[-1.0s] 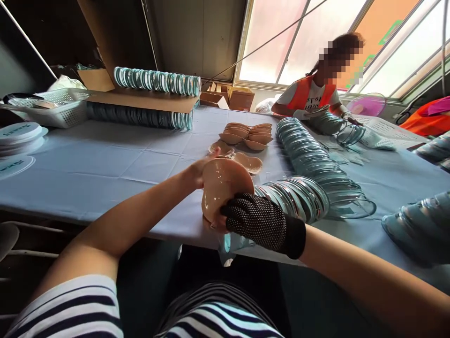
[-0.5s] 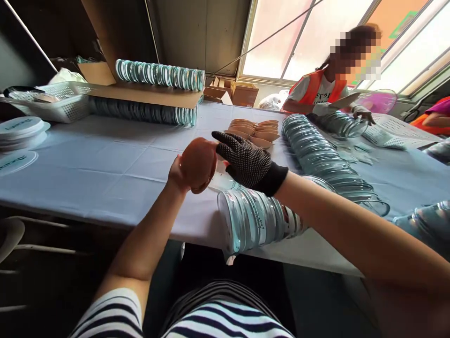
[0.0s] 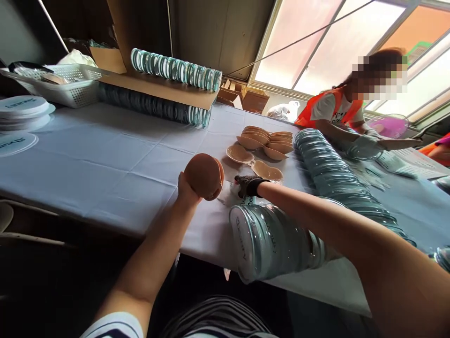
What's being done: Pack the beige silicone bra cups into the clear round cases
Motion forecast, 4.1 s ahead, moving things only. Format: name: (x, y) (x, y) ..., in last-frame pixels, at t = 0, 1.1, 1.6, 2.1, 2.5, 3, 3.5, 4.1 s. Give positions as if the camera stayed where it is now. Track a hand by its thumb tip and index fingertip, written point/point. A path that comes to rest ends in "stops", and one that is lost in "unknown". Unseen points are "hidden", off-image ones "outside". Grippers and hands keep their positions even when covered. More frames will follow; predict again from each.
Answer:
beige silicone bra cup pair: (205, 177) (203, 174) (209, 174) (208, 156) (257, 170) (288, 176) (333, 188) (355, 201)
small clear printed sachet: (229, 191) (239, 181) (233, 157) (215, 151) (255, 165) (288, 175) (333, 193) (357, 207)
stack of clear round cases: (257, 242) (257, 242) (257, 242) (257, 242) (257, 242) (257, 242) (257, 242) (265, 246)
left hand: (183, 170)/(195, 166) (189, 165)/(199, 165) (192, 163)/(204, 160) (214, 163)/(213, 150) (255, 168)/(250, 156) (281, 176)/(276, 166) (296, 236)/(291, 227) (284, 252)/(287, 254)
right hand: (234, 193)/(238, 186) (240, 170)/(235, 173) (221, 144)/(218, 142) (250, 159)/(258, 127) (289, 162)/(283, 160) (336, 210)/(334, 171) (348, 209)/(343, 198) (369, 222)/(370, 215)

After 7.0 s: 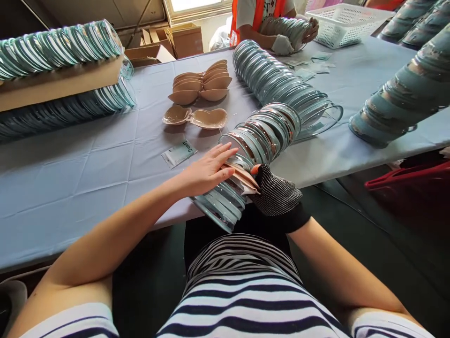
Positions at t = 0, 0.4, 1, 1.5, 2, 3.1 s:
stack of clear round cases: (224, 200) (226, 197) (230, 192) stops
left hand: (235, 168)/(238, 149) (240, 181)/(243, 154) (238, 183)/(243, 164) (236, 182)/(241, 167) (234, 180)/(237, 176) (243, 186)/(252, 173)
right hand: (243, 188)/(250, 173) (249, 185)/(247, 177) (255, 186)/(253, 186) (255, 187)/(258, 189) (250, 190)/(248, 190) (250, 178)/(255, 171)

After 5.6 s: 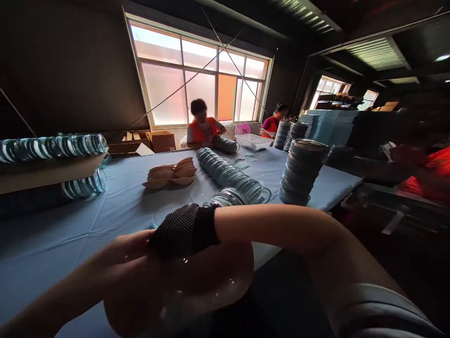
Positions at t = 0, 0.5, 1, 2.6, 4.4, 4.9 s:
beige silicone bra cup pair: (179, 284) (191, 285) (186, 281) (172, 244) (81, 246) (112, 239)
small clear printed sachet: (141, 238) (141, 238) (141, 238) (141, 238) (141, 238) (136, 204)
left hand: (163, 259)/(174, 244) (170, 255)/(173, 264) (174, 259)/(178, 269) (161, 208)/(165, 212) (50, 250)/(69, 237) (60, 241)/(94, 231)
right hand: (154, 244)/(166, 240) (175, 243)/(179, 250) (173, 225)/(180, 230) (171, 292)/(173, 290) (136, 225)/(126, 218) (121, 199)/(131, 197)

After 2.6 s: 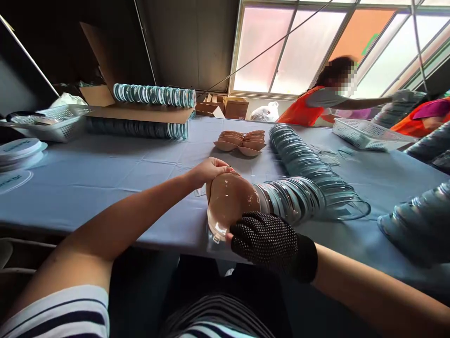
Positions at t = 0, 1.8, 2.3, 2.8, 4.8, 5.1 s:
beige silicone bra cup pair: (231, 202) (168, 171) (182, 175) (186, 173) (204, 166) (217, 170)
small clear printed sachet: (203, 184) (203, 184) (208, 157) (182, 179) (198, 169) (213, 177)
left hand: (234, 168)/(235, 173) (161, 165)/(169, 163) (166, 163)/(181, 165) (165, 160)/(189, 158) (202, 163)/(195, 157) (210, 182)/(198, 161)
right hand: (230, 235)/(231, 235) (205, 174)/(200, 165) (201, 149)/(207, 151) (186, 159)/(167, 146) (209, 182)/(214, 162) (231, 176)/(230, 174)

